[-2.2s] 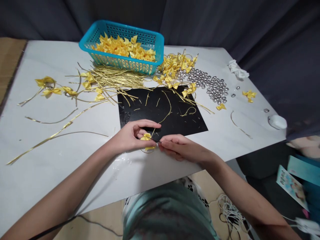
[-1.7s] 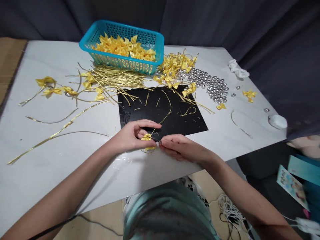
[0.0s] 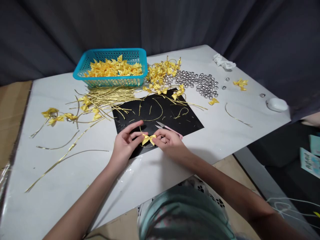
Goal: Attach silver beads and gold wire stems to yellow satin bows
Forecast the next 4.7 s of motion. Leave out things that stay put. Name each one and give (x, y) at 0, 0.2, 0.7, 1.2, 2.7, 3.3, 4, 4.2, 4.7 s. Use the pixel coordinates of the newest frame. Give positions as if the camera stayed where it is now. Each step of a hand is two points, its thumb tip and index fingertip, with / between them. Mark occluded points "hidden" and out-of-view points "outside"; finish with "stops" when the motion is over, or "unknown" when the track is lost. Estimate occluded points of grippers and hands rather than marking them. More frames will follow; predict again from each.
yellow satin bow with silver bead and gold stem: (149, 140) (149, 140) (153, 132) (151, 135) (151, 137) (153, 132) (151, 136) (150, 135) (149, 134)
left hand: (148, 135)/(143, 122) (148, 134)/(143, 122) (145, 132)/(141, 128) (151, 137)/(150, 129) (151, 136)/(150, 138) (152, 139)/(149, 133) (142, 137)/(146, 131) (142, 137)/(145, 133) (142, 134)/(142, 131)
right hand: (150, 139)/(153, 142) (151, 135)/(154, 141) (157, 130)/(159, 135) (154, 134)/(156, 128) (149, 139)/(153, 144) (151, 135)/(154, 132) (154, 139)/(152, 133) (158, 137)/(153, 133) (154, 137)/(157, 130)

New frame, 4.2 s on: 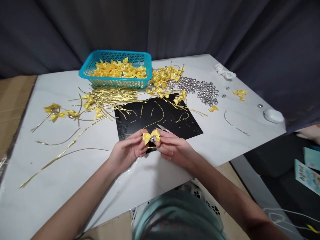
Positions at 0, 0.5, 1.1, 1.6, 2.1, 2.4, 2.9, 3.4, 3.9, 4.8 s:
yellow satin bow with silver bead and gold stem: (151, 137) (150, 136) (150, 136) (152, 135) (156, 136) (151, 140) (151, 136) (154, 133) (150, 126) (151, 130)
left hand: (143, 138)/(147, 135) (143, 135)/(143, 132) (142, 136)/(144, 129) (147, 140)/(147, 129) (152, 139)/(151, 137) (144, 139)/(147, 132) (141, 140)/(145, 131) (149, 143)/(145, 132) (147, 138)/(142, 130) (153, 143)/(146, 137)
right hand: (159, 140)/(154, 135) (155, 139)/(158, 132) (153, 141)/(153, 136) (159, 137)/(157, 132) (161, 136)/(159, 130) (156, 140)/(154, 136) (157, 138)/(155, 140) (152, 142)/(155, 137) (158, 135)/(154, 133) (156, 135)/(159, 136)

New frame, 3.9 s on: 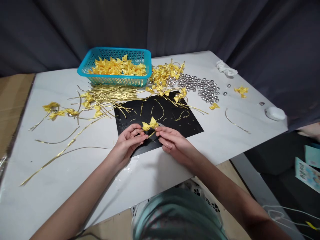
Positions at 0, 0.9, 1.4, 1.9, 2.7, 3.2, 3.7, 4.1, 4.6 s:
yellow satin bow with silver bead and gold stem: (150, 125) (151, 128) (148, 130) (151, 128) (151, 134) (146, 134) (142, 133) (141, 135) (150, 140)
left hand: (147, 136)/(142, 128) (152, 141)/(146, 135) (151, 141)/(147, 135) (147, 136)/(145, 132) (152, 136)/(153, 133) (152, 138)/(151, 131) (146, 136)/(146, 129) (143, 137)/(142, 130) (151, 145)/(153, 139)
right hand: (158, 133)/(154, 131) (156, 134)/(158, 134) (150, 138)/(153, 136) (157, 133)/(158, 131) (155, 137)/(157, 133) (156, 142)/(154, 136) (159, 134)/(155, 142) (159, 135)/(157, 140) (149, 140)/(153, 142)

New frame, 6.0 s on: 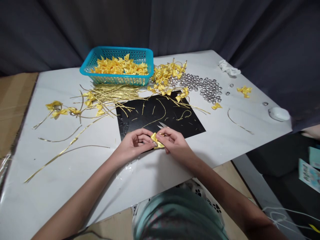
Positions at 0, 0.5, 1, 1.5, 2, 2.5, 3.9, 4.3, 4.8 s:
yellow satin bow with silver bead and gold stem: (157, 141) (154, 137) (153, 142) (172, 115) (180, 75) hidden hidden hidden hidden
pink thread snips: (166, 127) (166, 127) (166, 127) (166, 127) (166, 127) (179, 120) hidden (188, 120) hidden
long curved gold wire: (162, 117) (162, 117) (162, 117) (162, 117) (162, 117) (158, 121) hidden (165, 111) (160, 128)
left hand: (158, 145)/(156, 138) (156, 143)/(152, 137) (155, 147)/(150, 143) (150, 130)/(148, 129) (130, 141)/(130, 144) (126, 134)/(128, 131) (155, 110)/(169, 115) (157, 120)/(159, 130) (152, 128)/(154, 137)
right hand: (155, 134)/(156, 138) (155, 138)/(154, 135) (172, 136)/(172, 136) (171, 102)/(174, 105) (173, 77)/(171, 78) (175, 121)/(174, 121) (167, 119)/(158, 124) (173, 101)/(168, 105) (162, 126)/(153, 117)

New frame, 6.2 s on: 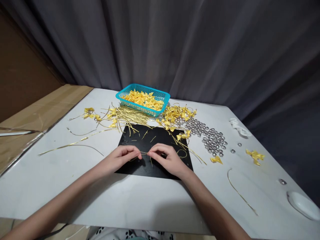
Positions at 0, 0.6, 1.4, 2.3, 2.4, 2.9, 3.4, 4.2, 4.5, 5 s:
long curved gold wire: (145, 153) (146, 149) (146, 153) (154, 148) (153, 148) (154, 148) (153, 147) stops
left hand: (141, 151)/(141, 161) (137, 149)/(137, 158) (138, 151)/(140, 149) (153, 146)/(152, 152) (152, 146)/(151, 152) (154, 148)/(155, 150) (153, 149)/(152, 150) (152, 148)/(151, 151) (150, 148)/(150, 150) (149, 149)/(150, 149)
right hand: (149, 154)/(148, 158) (156, 148)/(157, 152) (157, 149)/(156, 152) (158, 148)/(156, 150) (157, 149)/(155, 151) (157, 150)/(153, 151) (152, 149)/(149, 146) (152, 147)/(153, 149) stops

